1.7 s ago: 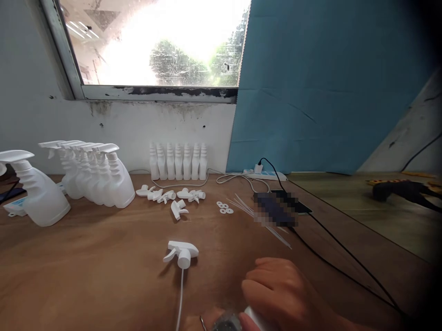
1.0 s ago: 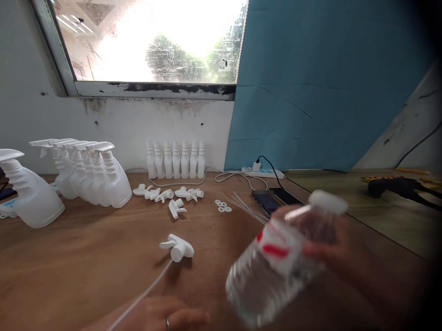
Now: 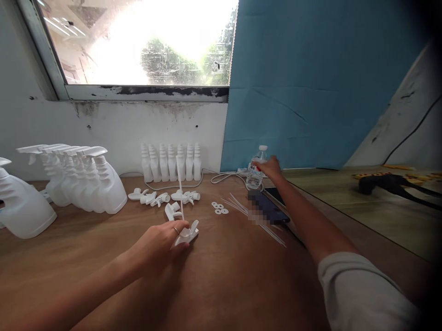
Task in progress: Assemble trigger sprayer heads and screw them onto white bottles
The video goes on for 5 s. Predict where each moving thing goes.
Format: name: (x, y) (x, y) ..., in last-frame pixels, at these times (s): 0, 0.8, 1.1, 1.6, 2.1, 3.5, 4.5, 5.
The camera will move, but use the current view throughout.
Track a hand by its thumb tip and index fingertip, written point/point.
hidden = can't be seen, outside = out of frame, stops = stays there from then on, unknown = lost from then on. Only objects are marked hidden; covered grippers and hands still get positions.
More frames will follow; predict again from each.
white trigger sprayer head: (186, 235) (191, 235) (187, 236) (190, 236) (192, 225) (239, 191) (219, 210) (222, 219)
thin translucent dip tube: (181, 193) (190, 188) (168, 192) (195, 185) (233, 212) (286, 239) (268, 263) (268, 264)
white ring gasket: hidden hidden hidden hidden hidden (262, 213) (303, 310) (308, 310)
white plastic spray bottle body: (146, 164) (146, 164) (146, 164) (146, 164) (146, 164) (146, 162) (127, 186) (127, 186)
left hand: (185, 240)/(190, 228) (190, 240)/(185, 224) (190, 239)/(186, 223) (190, 242)/(188, 231) (188, 227)/(192, 212) (146, 167)/(140, 164) (201, 200)/(205, 191) (216, 232)/(227, 215)
right hand: (253, 162)/(269, 156) (189, 223)/(192, 229) (186, 225)/(188, 232) (191, 222)/(193, 227) (218, 227)/(212, 223) (249, 190)/(248, 203) (222, 206)/(225, 215) (227, 219)/(230, 227)

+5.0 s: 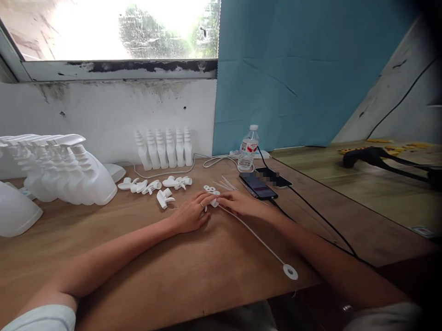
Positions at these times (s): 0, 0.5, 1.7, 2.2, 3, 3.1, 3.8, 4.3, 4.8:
white trigger sprayer head: (213, 200) (204, 212) (188, 217) (199, 234) (198, 226) (198, 224) (195, 216) stops
thin translucent dip tube: (255, 236) (237, 223) hidden (263, 212) stops
white ring gasket: (290, 271) hidden (282, 262) (282, 262) hidden hidden hidden hidden hidden
left hand: (208, 213)/(218, 196) (209, 217)/(210, 210) (197, 219)/(191, 215) (206, 240)/(209, 230) (207, 234)/(207, 227) (207, 233)/(206, 226) (202, 224)/(199, 213) (201, 222)/(200, 213) (197, 221)/(191, 210)
right hand: (217, 200)/(221, 207) (265, 240)/(259, 238) unknown

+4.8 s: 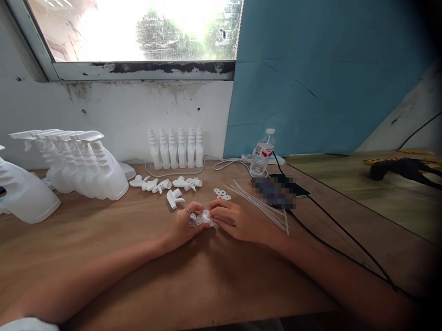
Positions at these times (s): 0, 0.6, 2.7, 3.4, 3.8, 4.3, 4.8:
thin translucent dip tube: (286, 218) (286, 218) hidden (225, 174) (227, 173) (228, 169) (230, 168)
left hand: (208, 225)/(201, 212) (206, 224)/(207, 219) (207, 223)/(209, 210) stops

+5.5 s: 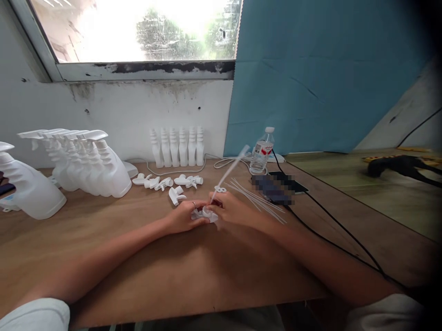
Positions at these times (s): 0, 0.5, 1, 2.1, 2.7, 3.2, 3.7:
white trigger sprayer head: (207, 215) (205, 223) (211, 222) (233, 258) (243, 223) hidden hidden
thin translucent dip tube: (229, 171) (217, 170) (210, 171) (229, 208) (235, 191) hidden hidden
white plastic spray bottle body: (131, 170) (129, 167) (126, 169) (195, 193) (199, 203) (198, 205) (200, 206)
left hand: (209, 221)/(211, 207) (152, 163)/(145, 159) (150, 161)/(147, 156) (170, 183)/(167, 176) (190, 222)/(187, 210) (189, 226)/(187, 207) (190, 229)/(189, 209)
right hand: (209, 207)/(213, 211) (205, 210)/(210, 215) (206, 218)/(207, 214) (231, 244)/(232, 250) (252, 220)/(237, 217) unknown

